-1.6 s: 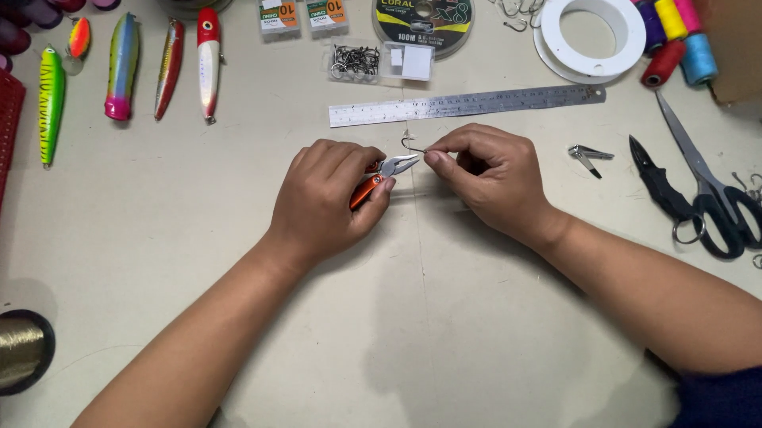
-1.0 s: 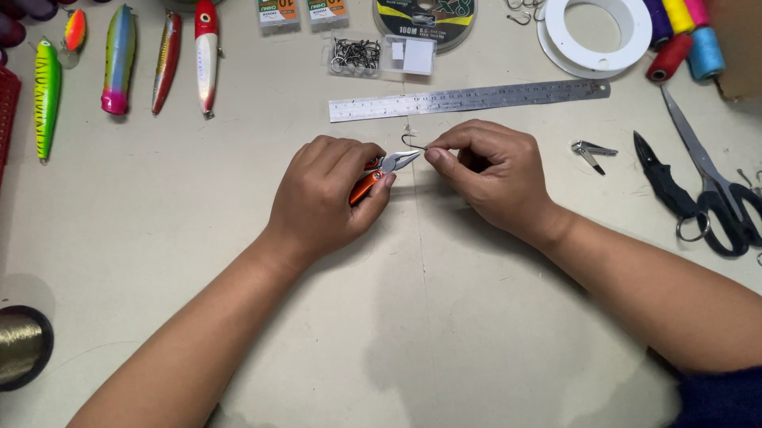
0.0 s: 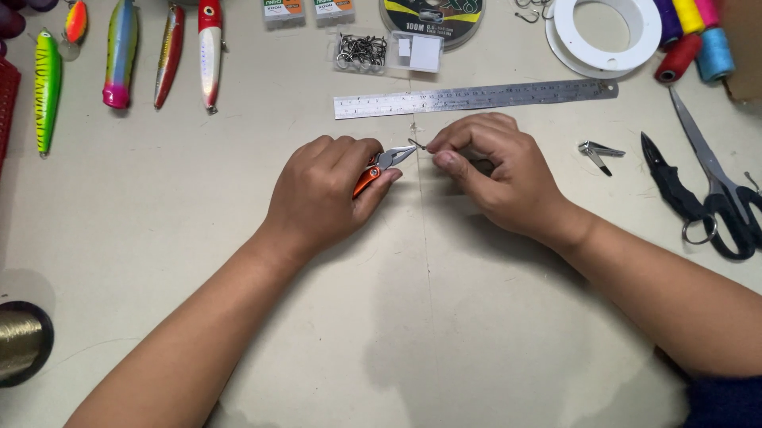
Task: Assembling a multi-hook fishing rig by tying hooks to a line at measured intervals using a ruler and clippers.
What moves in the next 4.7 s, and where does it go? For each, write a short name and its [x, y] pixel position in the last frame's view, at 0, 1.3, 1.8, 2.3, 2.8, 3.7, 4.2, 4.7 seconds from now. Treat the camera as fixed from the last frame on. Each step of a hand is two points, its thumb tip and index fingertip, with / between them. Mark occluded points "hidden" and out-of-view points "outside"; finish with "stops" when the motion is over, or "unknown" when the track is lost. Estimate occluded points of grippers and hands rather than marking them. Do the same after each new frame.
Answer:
orange-handled pliers: [376, 168] [371, 164] [370, 176] [152, 178] [116, 180] [94, 202] stops
fishing line rig with hooks: [418, 144] [413, 146] [415, 167] [419, 165] [423, 157] [480, 144] [494, 193] [488, 194]
left hand: [395, 172]/[380, 150] [387, 166]/[372, 147] [385, 177]/[373, 156] [164, 187]/[137, 170] [140, 190]/[113, 156] [390, 129]/[398, 122] [374, 118]/[386, 115] [383, 125]/[391, 124]
right hand: [436, 151]/[438, 164] [436, 159]/[422, 160] [432, 164]/[421, 170] [436, 155]/[426, 169] [441, 148]/[427, 162] [457, 130]/[439, 123] [614, 170]/[616, 143] [590, 163]/[588, 150]

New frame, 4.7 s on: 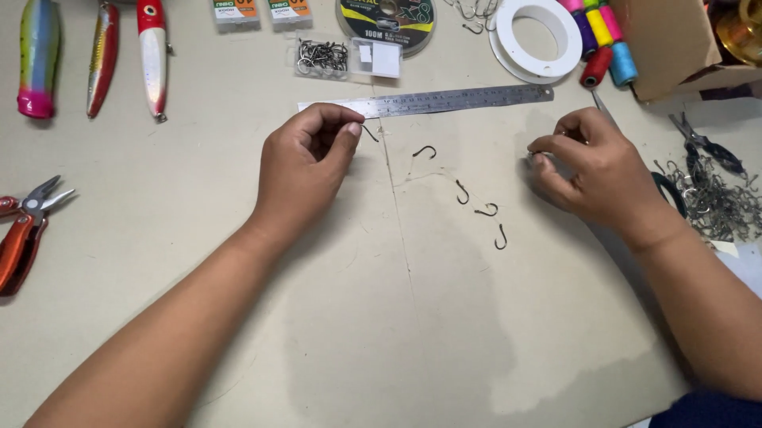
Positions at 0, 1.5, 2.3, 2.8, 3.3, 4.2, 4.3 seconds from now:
metal nail clippers: [532, 156] [397, 145] [396, 153] [415, 138] [574, 146] [583, 162] [583, 162]
left hand: [354, 128]/[361, 127] [360, 140]/[370, 142] [360, 141]/[370, 145] [360, 142]/[370, 143] [364, 133]/[366, 134] [358, 104]/[355, 112] [352, 107]/[356, 101]
right hand: [539, 158]/[536, 147] [402, 166]/[404, 123] [401, 169]/[407, 143] [417, 156]/[421, 110] [566, 164]/[562, 123] [509, 206]/[510, 205] [508, 204]/[506, 201]

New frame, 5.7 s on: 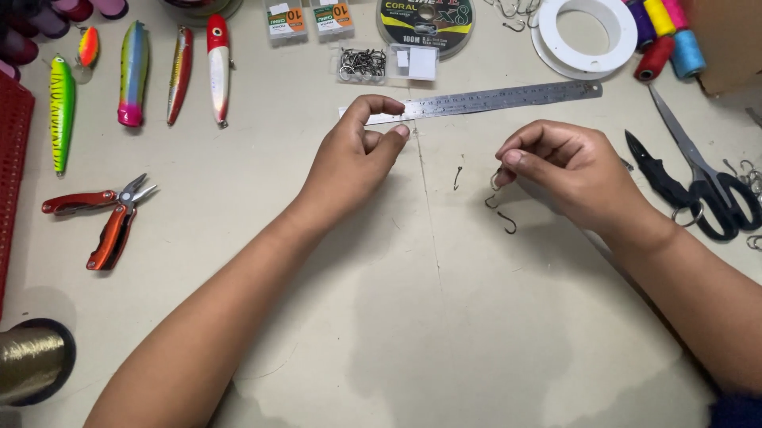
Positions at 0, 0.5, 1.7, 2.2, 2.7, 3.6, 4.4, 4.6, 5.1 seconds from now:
fishing line rig with hooks: [491, 184] [492, 165] [458, 159] [459, 158] [461, 162] [491, 147] [503, 189] [428, 210] [474, 191]
left hand: [400, 130]/[401, 119] [416, 153]/[415, 157] [394, 128]/[391, 130] [393, 127]/[389, 130] [380, 121]/[378, 126] [381, 139]/[381, 143] [374, 184]/[376, 187] [370, 182]/[372, 181] [362, 164]/[367, 160]
right hand: [506, 158]/[503, 161] [512, 156]/[506, 154] [514, 158]/[507, 139] [490, 193]/[497, 159] [534, 143]/[534, 145] [605, 114]/[606, 123] [564, 142]/[553, 122] [430, 193]/[431, 166] [453, 156]/[446, 154]

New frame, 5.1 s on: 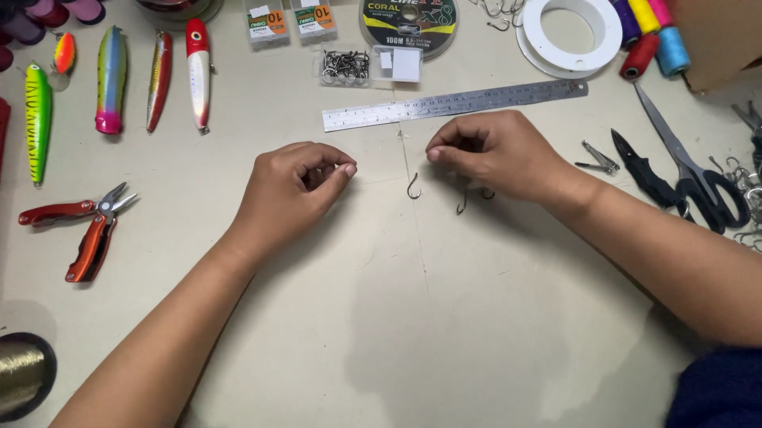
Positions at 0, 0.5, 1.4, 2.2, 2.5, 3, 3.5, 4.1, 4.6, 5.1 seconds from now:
fishing line rig with hooks: [458, 193] [479, 149] [470, 147] [460, 142] [463, 142] [469, 145] [449, 241] [446, 239] [442, 244] [434, 250]
left hand: [345, 167]/[350, 163] [327, 121]/[332, 117] [306, 115]/[311, 112] [305, 115]/[314, 116] [309, 113]/[313, 113] [313, 104]/[321, 100] [448, 186]/[455, 181] [424, 180]/[430, 181] [412, 186]/[415, 189] [12, 377]/outside
right hand: [437, 157]/[430, 155] [446, 98]/[447, 103] [430, 97]/[437, 103] [418, 99]/[429, 103] [419, 99]/[428, 103] [451, 100]/[457, 105] [460, 184]/[417, 130] [439, 178]/[413, 182] [419, 191]/[412, 193] [413, 198]/[406, 201]

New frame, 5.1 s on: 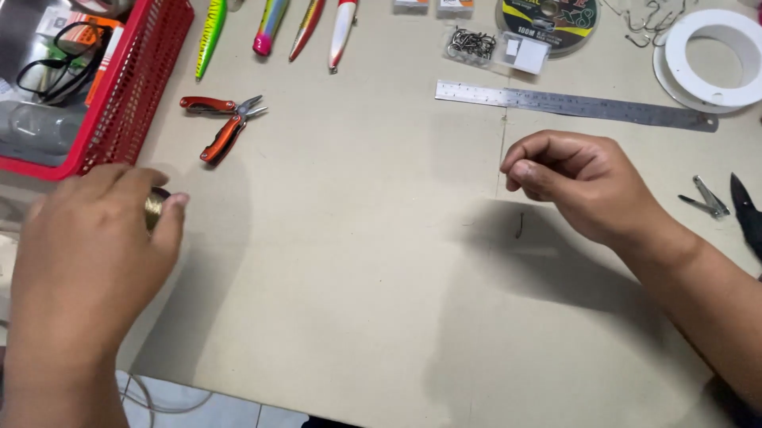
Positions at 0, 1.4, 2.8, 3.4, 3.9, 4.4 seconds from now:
fishing line rig with hooks: [519, 222] [647, 189] [558, 206] [576, 188] [530, 160] [539, 156]
left hand: [171, 206]/[159, 184] [242, 192]/[219, 168] [509, 108]/[509, 115] [565, 109]/[578, 75] [538, 126]/[537, 123] [514, 108]/[512, 116]
right hand: [517, 169]/[507, 171] [747, 95]/[730, 91] [535, 127]/[522, 129] [563, 99]/[551, 91] [587, 93]/[574, 87] [551, 114]/[553, 94]

